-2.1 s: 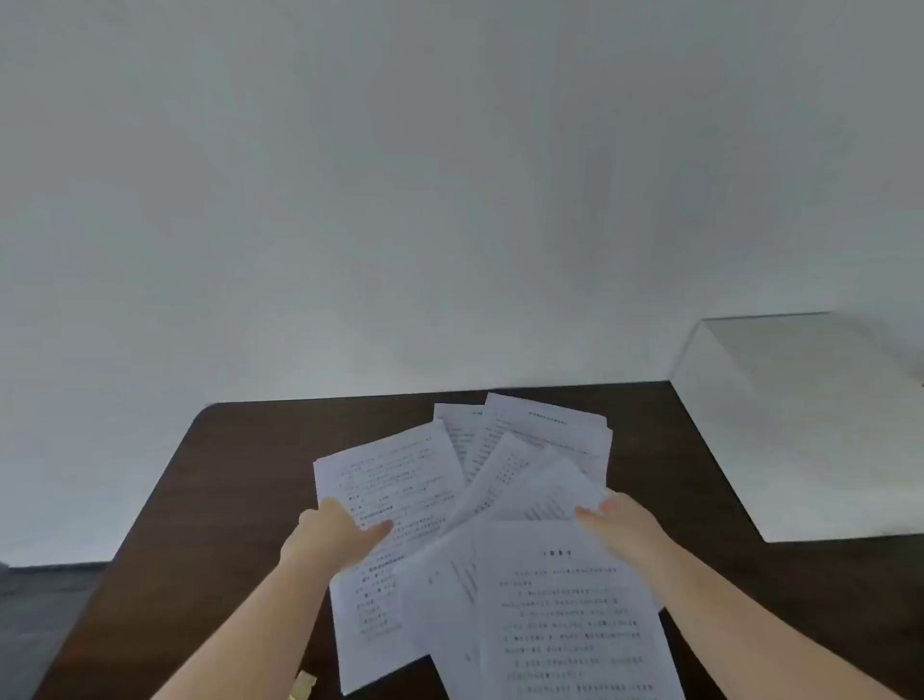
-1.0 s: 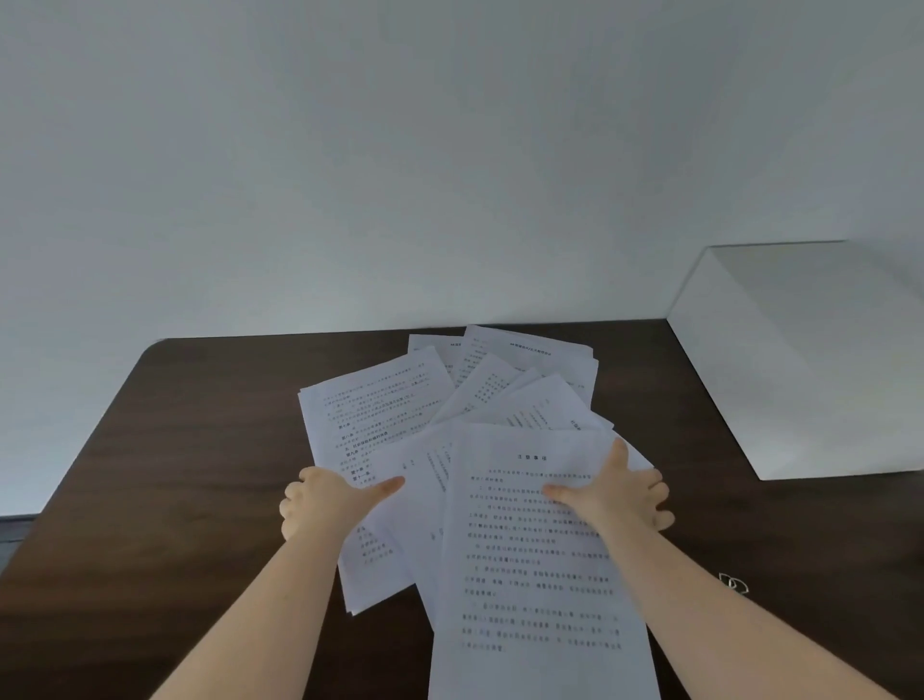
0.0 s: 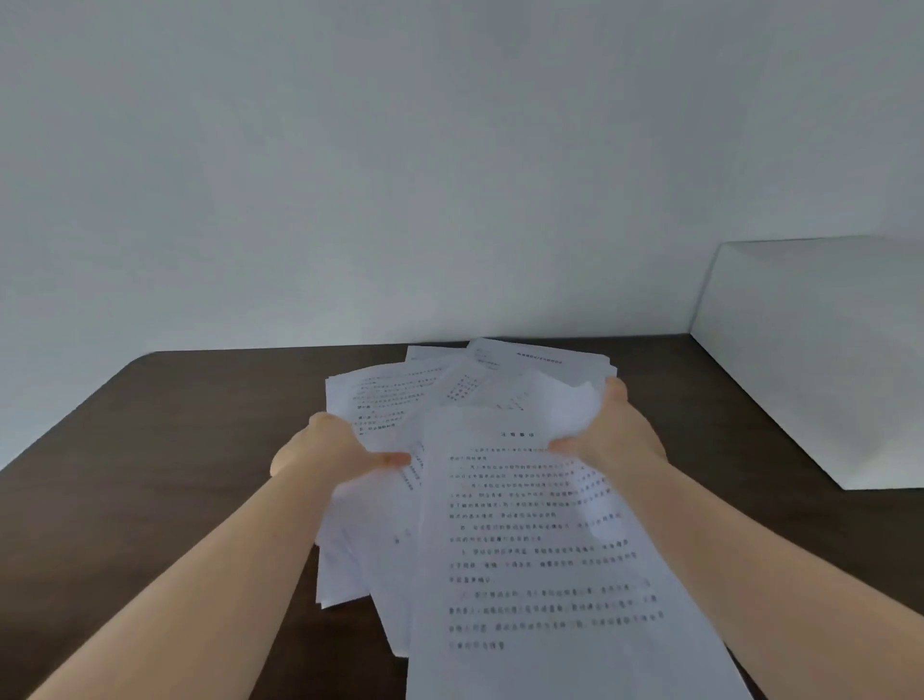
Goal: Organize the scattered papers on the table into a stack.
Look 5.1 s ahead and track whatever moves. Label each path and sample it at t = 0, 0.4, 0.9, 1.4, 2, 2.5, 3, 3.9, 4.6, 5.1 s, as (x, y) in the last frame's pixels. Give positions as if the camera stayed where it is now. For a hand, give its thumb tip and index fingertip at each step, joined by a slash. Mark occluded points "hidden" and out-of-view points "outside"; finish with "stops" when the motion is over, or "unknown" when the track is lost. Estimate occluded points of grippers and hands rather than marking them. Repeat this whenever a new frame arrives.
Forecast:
stack of printed white papers: (498, 505) (510, 513) (498, 506) (494, 495) (503, 447) (508, 416) (499, 358) (505, 357) (525, 261) (508, 358)
left hand: (413, 454)/(330, 443) (412, 477)/(319, 470) (375, 462)/(349, 474) (431, 485)/(388, 476) (425, 468)/(422, 429) (310, 350)/(386, 318) (377, 361)/(393, 327) (420, 297)/(411, 261) (433, 303)/(429, 284) (429, 307)/(430, 300)
right hand: (551, 446)/(607, 380) (596, 460)/(662, 409) (557, 461)/(609, 447) (504, 467)/(550, 441) (548, 438)/(545, 418) (564, 395)/(563, 364) (572, 358)/(566, 328) (577, 339)/(579, 302) (617, 236)/(619, 212) (585, 288)/(590, 260)

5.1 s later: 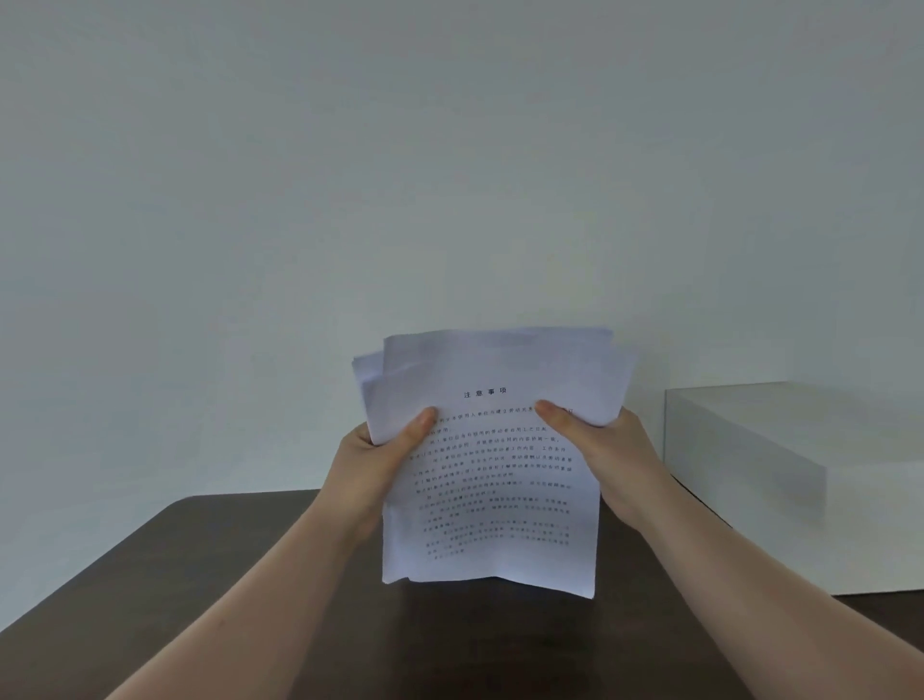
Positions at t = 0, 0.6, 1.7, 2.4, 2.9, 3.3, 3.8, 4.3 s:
stack of printed white papers: (491, 459) (495, 469) (495, 481) (494, 484) (498, 486) (496, 490) (468, 515) (447, 541)
left hand: (436, 420)/(436, 423) (446, 455)/(445, 453) (376, 333)/(374, 380) (431, 371)/(437, 400) (434, 374)/(437, 401) (430, 372)/(430, 398) (405, 378)/(407, 409) (383, 391)/(348, 451)
right hand: (536, 408)/(540, 392) (536, 445)/(535, 420) (532, 422)/(525, 400) (542, 424)/(532, 407) (540, 404)/(545, 384) (541, 343)/(603, 282) (462, 362)/(479, 339) (445, 360)/(447, 387)

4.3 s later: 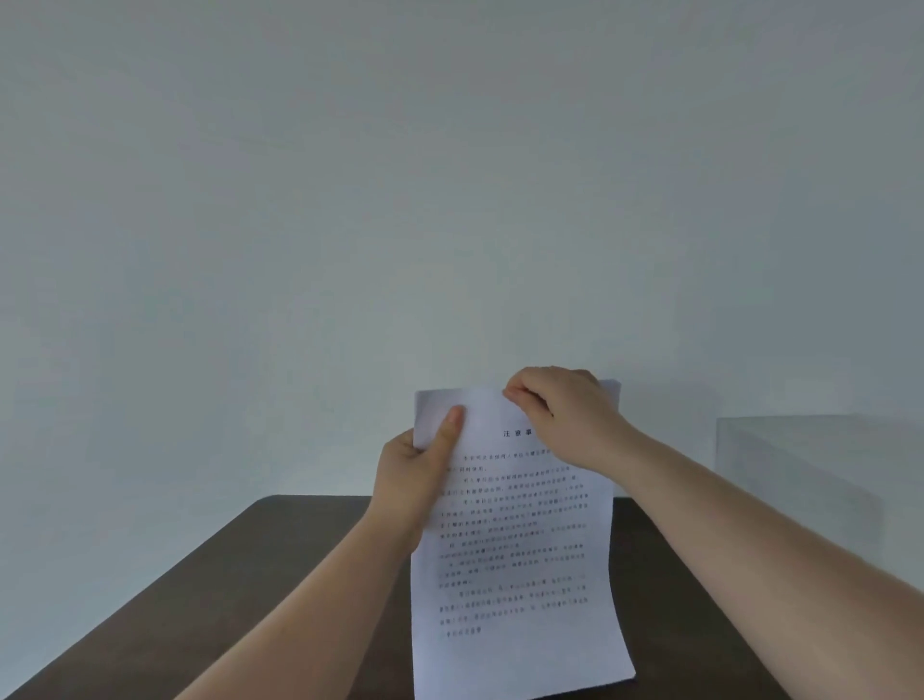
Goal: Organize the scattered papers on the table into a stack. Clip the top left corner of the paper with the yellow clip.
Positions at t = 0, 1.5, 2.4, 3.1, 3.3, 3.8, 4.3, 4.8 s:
stack of printed white papers: (515, 537) (525, 556) (544, 558) (566, 544) (564, 541) (572, 536) (571, 540) (574, 527)
yellow binder clip: hidden (299, 682) (376, 451) (463, 360) (475, 379) (472, 402) (489, 399) (500, 383)
left hand: (463, 407)/(434, 457) (291, 661)/(278, 669) (382, 443)/(364, 466) (463, 351)/(452, 340) (478, 370)/(471, 358) (483, 395)/(476, 378) (505, 394)/(498, 380) (503, 397)/(498, 384)
right hand: (514, 383)/(514, 407) (483, 395)/(479, 409) (495, 382)/(491, 404) (511, 378)/(525, 410) (510, 380)/(538, 411) (514, 383)/(537, 410) (519, 380)/(517, 401) (535, 367)/(541, 391)

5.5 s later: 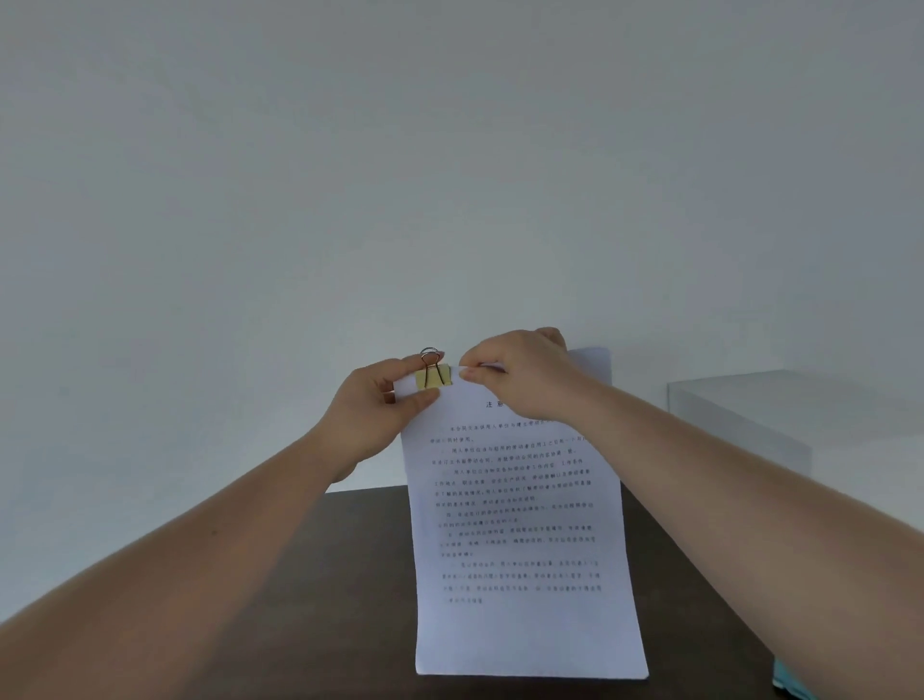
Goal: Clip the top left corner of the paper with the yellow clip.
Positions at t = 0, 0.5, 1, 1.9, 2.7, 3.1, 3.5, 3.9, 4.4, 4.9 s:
stack of printed white papers: (517, 512) (511, 514) (503, 510) (496, 498) (497, 495) (496, 499) (504, 496) (513, 495) (513, 498) (529, 497)
yellow binder clip: (433, 377) (429, 370) (423, 364) (408, 362) (411, 363) (421, 365) (427, 362) (442, 362) stops
left hand: (436, 388)/(443, 349) (426, 389)/(437, 382) (420, 387)/(434, 391) (431, 428)/(438, 429) (432, 412)/(439, 414) (438, 403)/(442, 402) (445, 401)/(451, 400) (448, 366)/(447, 326) (427, 374)/(459, 359) (461, 372)/(449, 376)
right hand: (464, 355)/(473, 372) (461, 351)/(464, 371) (474, 354)/(479, 348) (567, 380)/(558, 389) (566, 383)/(560, 392) (551, 386)/(571, 343) (465, 350)/(461, 327) (462, 353)/(460, 363) (461, 347)/(466, 367) (463, 349)/(471, 368)

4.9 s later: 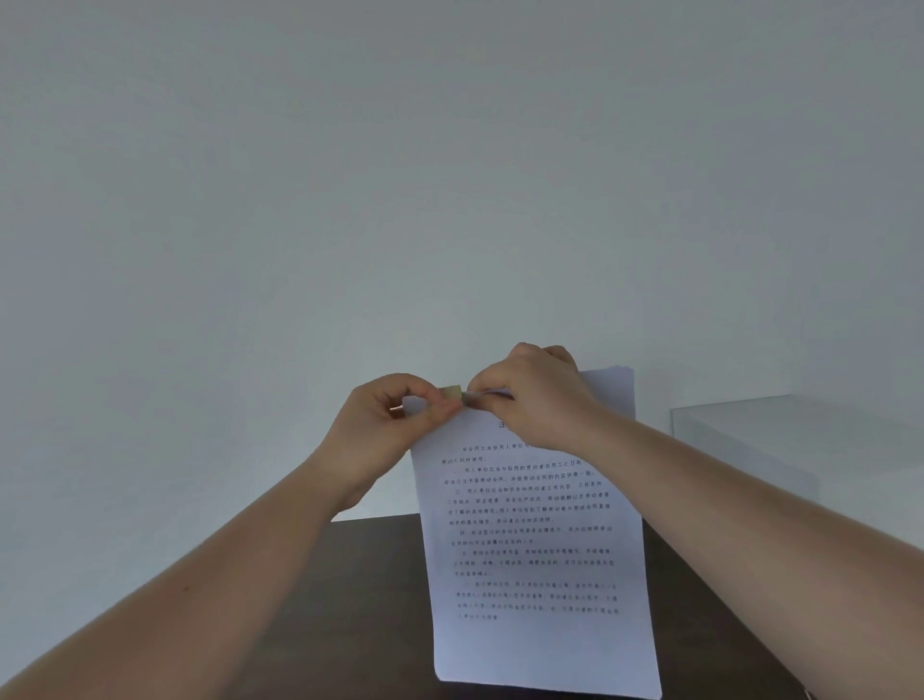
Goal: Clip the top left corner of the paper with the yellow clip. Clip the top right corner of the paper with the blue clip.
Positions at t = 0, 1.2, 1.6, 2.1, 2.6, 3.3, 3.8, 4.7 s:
stack of printed white papers: (531, 534) (497, 529) (504, 528) (544, 540) (550, 551) (547, 549) (542, 543) (485, 525)
yellow binder clip: (449, 394) (424, 386) (431, 387) (468, 377) (473, 386) (467, 383) (457, 386) (401, 397)
blue binder clip: outside outside outside outside outside (712, 587) (648, 343) (530, 372)
left hand: (461, 406)/(449, 410) (435, 427)/(442, 431) (443, 423)/(449, 427) (478, 417)/(484, 424) (486, 425)/(489, 431) (479, 424)/(484, 430) (476, 428)/(478, 441) (415, 440)/(429, 446)
right hand: (463, 381)/(471, 400) (599, 447)/(593, 451) (677, 587)/(687, 594) outside (752, 694)/(770, 680) (697, 561)/(720, 572) (650, 322)/(696, 315) (518, 355)/(562, 319)

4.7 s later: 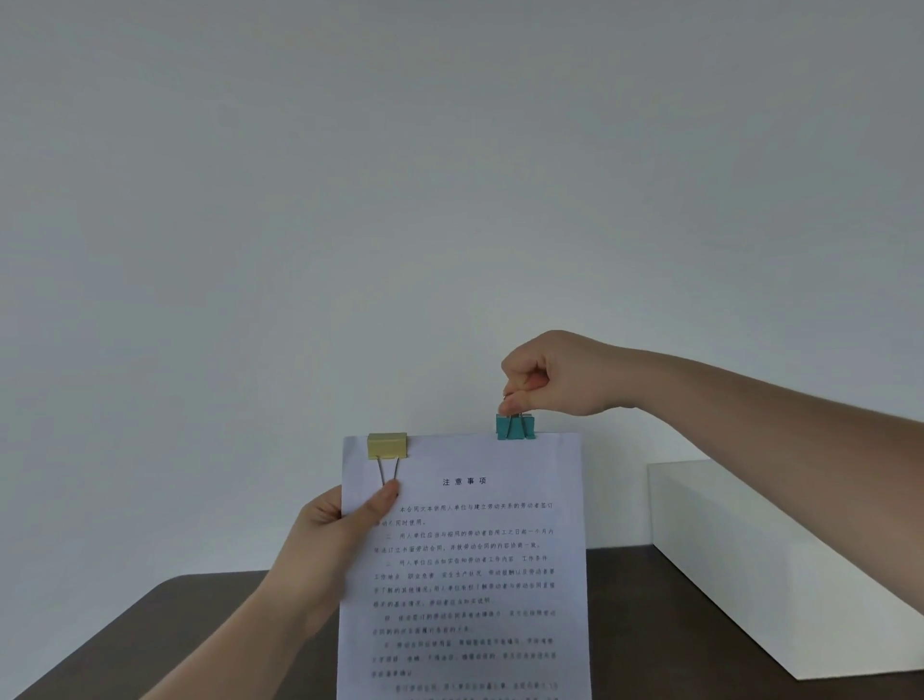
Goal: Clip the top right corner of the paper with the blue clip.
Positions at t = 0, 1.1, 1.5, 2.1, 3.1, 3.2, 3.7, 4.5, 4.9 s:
stack of printed white papers: (463, 585) (444, 587) (446, 580) (460, 585) (437, 589) stops
yellow binder clip: (387, 446) (369, 458) (369, 454) (378, 496) (360, 500) (360, 500) (358, 500) (362, 495) (365, 494)
blue binder clip: (515, 427) (496, 447) (493, 439) (485, 453) (483, 450) (482, 450) (478, 445) (481, 447) (485, 457)
left hand: (398, 492)/(410, 497) (377, 512)/(385, 463) (403, 490)/(415, 438) (464, 447)/(474, 465) (442, 449)/(461, 455) (441, 442)/(455, 447) (438, 444)/(449, 459) (439, 442)/(451, 453) (448, 443)/(459, 453)
right hand: (504, 409)/(548, 379) (494, 427)/(534, 406) (489, 421)/(530, 406) (467, 433)/(510, 406) (461, 407)/(466, 434) (464, 427)/(464, 438) (473, 453)/(461, 418) (477, 422)/(462, 440) (465, 456)/(465, 442)

